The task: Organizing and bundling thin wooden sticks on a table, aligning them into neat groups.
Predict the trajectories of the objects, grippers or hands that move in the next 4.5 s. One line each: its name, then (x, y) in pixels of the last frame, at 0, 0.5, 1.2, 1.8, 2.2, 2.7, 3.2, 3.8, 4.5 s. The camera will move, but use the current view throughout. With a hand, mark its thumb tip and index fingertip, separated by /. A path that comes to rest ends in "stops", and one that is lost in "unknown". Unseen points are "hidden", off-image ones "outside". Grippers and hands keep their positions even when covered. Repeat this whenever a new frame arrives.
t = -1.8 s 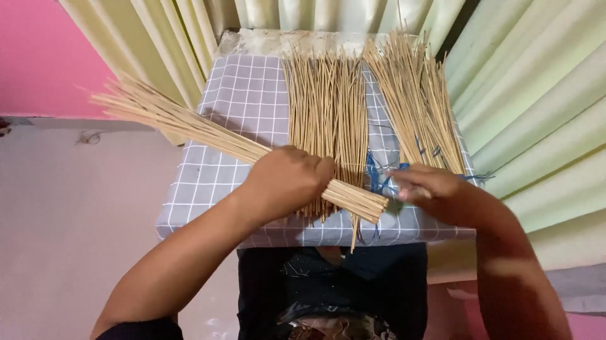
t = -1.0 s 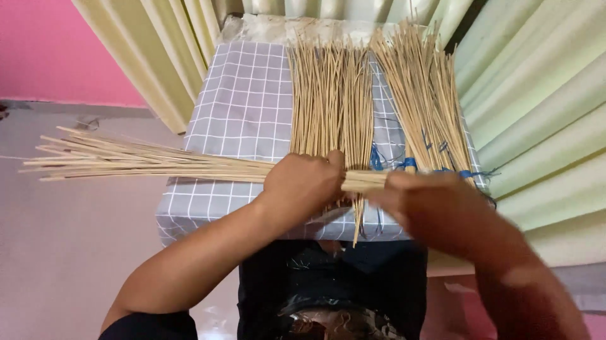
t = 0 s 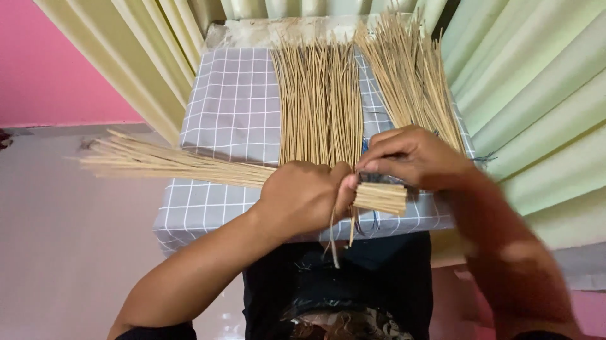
bundle of thin wooden sticks: (237, 173) (214, 175) (232, 176) (226, 176) (228, 175) (224, 176) (222, 180) (214, 182) (216, 180)
thin pale string: (343, 203) (339, 199) (334, 211) (330, 208) (332, 212) (330, 209) (331, 211) (333, 203) (342, 193)
left hand: (354, 186)/(339, 179) (346, 174)/(326, 188) (345, 185)/(330, 184) (338, 180)/(325, 179) (345, 186)/(329, 184) (343, 175)/(322, 180) (340, 176)/(325, 183) (332, 175)/(316, 180) (337, 183)/(322, 182)
right hand: (370, 169)/(359, 171) (376, 182)/(358, 179) (367, 155)/(349, 155) (356, 203)/(350, 201) (374, 141)/(354, 138) (355, 159)/(349, 167) (361, 215)/(346, 203) (336, 250)/(328, 246) (389, 178)/(379, 179)

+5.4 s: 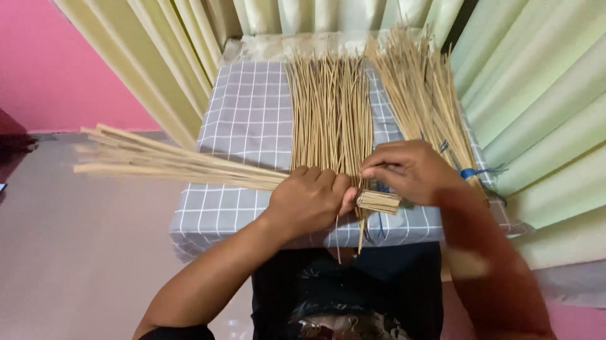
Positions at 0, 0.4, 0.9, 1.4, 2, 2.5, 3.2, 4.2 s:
bundle of thin wooden sticks: (237, 175) (221, 203) (210, 168) (327, 141) (333, 144) (323, 146) (323, 155) (319, 156)
thin pale string: (360, 196) (341, 191) (355, 210) (356, 205) (356, 200) (345, 199) (347, 199) (342, 220)
left hand: (350, 190)/(334, 184) (335, 175)/(322, 187) (343, 198)/(336, 193) (366, 188)/(362, 181) (355, 213)/(359, 197) (343, 206)/(349, 194) (346, 205)/(346, 197) (341, 230)/(342, 224)
right hand: (366, 172)/(361, 174) (350, 201)/(344, 194) (359, 212)/(361, 217) (368, 206)/(362, 208) (363, 198)/(357, 198) (357, 210)/(350, 202) (355, 198)/(360, 189) (356, 216)/(349, 222)

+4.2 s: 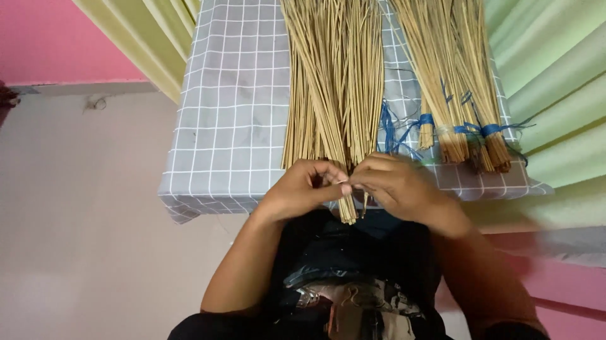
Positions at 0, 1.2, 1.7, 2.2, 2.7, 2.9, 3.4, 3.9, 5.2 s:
bundle of thin wooden sticks: (320, 109) (331, 110) (378, 97) (465, 64) (434, 76) stops
thin pale string: (346, 183) (357, 167) (424, 193) (439, 162) (454, 130) stops
handful of loose wooden sticks: hidden hidden hidden hidden (297, 95) (297, 95) (297, 91) (275, 77) outside
left hand: (345, 194)/(346, 187) (325, 168)/(326, 177) (308, 163)/(311, 152) (291, 129)/(288, 131) (321, 124)/(302, 129) (319, 104)/(304, 123) (302, 115)/(296, 114) (273, 103)/(277, 104) (289, 44)/(292, 64)
right hand: (362, 179)/(354, 185) (389, 161)/(383, 160) (423, 212)/(430, 166) (472, 131)/(471, 108) (460, 155)/(474, 133) (436, 176)/(448, 157) (437, 190)/(442, 177) (428, 200)/(434, 185) (414, 201)/(417, 188)

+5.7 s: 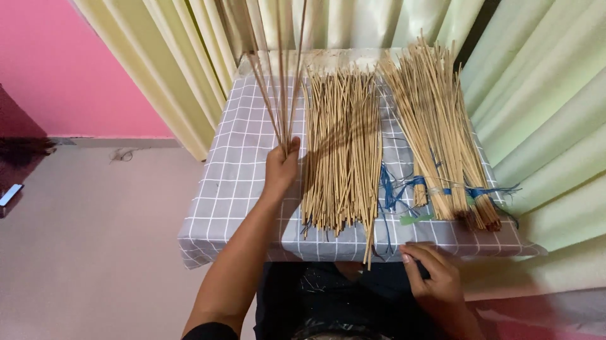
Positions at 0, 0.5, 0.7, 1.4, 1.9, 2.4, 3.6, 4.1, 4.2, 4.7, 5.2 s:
handful of loose wooden sticks: (283, 90) (342, 95) (336, 105) (291, 107) (273, 85) (259, 87) (333, 127) (330, 138) (321, 134) (336, 132) (337, 131)
small bunch of loose wooden sticks: hidden hidden hidden hidden hidden hidden hidden (407, 179) (419, 161) (396, 142) (420, 157)
left hand: (297, 140)/(301, 158) (314, 166)/(300, 165) (314, 169)/(303, 168) (296, 144)/(296, 151) (294, 119)/(294, 131) (292, 146)/(292, 161) (332, 200)/(343, 206) (335, 203)/(342, 218) (333, 201)/(337, 214) (341, 207)/(344, 217) (343, 211)/(346, 222)
right hand: (404, 259)/(401, 248) (400, 260)/(398, 250) (401, 262)/(398, 250) (399, 263)/(396, 250) (397, 266)/(394, 252) (399, 260)/(396, 249) (367, 216)/(358, 214) (380, 191)/(363, 192) (403, 187)/(390, 185) (379, 204)/(370, 196) (381, 203)/(376, 193)

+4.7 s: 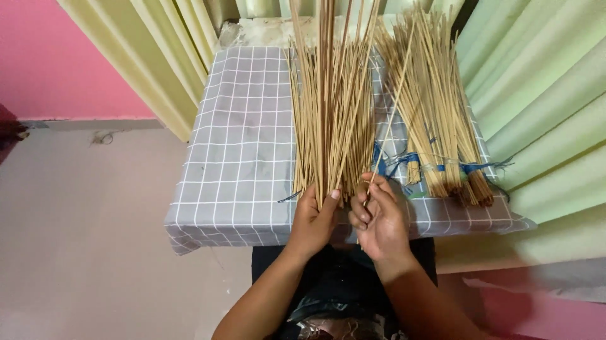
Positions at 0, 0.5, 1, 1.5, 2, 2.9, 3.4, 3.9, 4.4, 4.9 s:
handful of loose wooden sticks: (329, 109) (328, 108) (332, 109) (342, 109) (353, 114) (350, 114) (349, 114) (329, 115) (328, 115) (335, 117)
small bunch of loose wooden sticks: (392, 118) (417, 133) (412, 139) (406, 134) (409, 135) (414, 130) (422, 141) (449, 145) (436, 147) (432, 140)
left hand: (336, 189)/(339, 199) (337, 192)/(341, 204) (343, 198)/(346, 198) (343, 199)/(347, 204) (350, 201)/(345, 219) (350, 200)/(347, 220) (348, 205)/(345, 218) (339, 197)/(337, 213) (341, 194)/(338, 216) (349, 202)/(342, 221)
right hand: (374, 184)/(365, 177) (376, 183)/(371, 172) (374, 184)/(369, 177) (384, 174)/(376, 177) (351, 186)/(351, 186) (358, 188)/(354, 187) (361, 187)/(360, 185) (383, 176)/(372, 179) (384, 178)/(370, 180) (358, 185)/(352, 187)

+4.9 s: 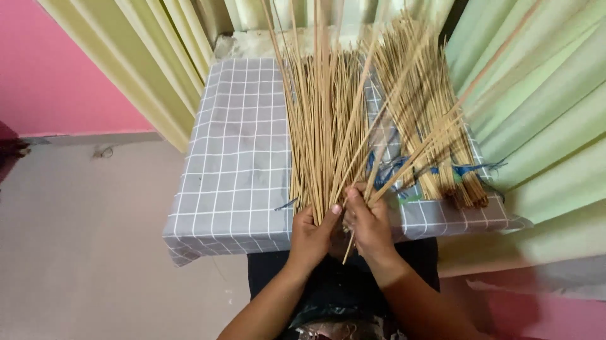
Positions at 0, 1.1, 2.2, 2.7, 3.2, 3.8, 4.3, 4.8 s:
small bunch of loose wooden sticks: (421, 142) (429, 136) (423, 124) (418, 124) (423, 127) (440, 132) stops
right hand: (352, 188)/(346, 190) (366, 185)/(356, 183) (374, 183)/(358, 183) (368, 183)/(352, 189) (378, 182)/(358, 180) (374, 181)/(363, 186) (361, 182)/(350, 194) (373, 182)/(361, 188)

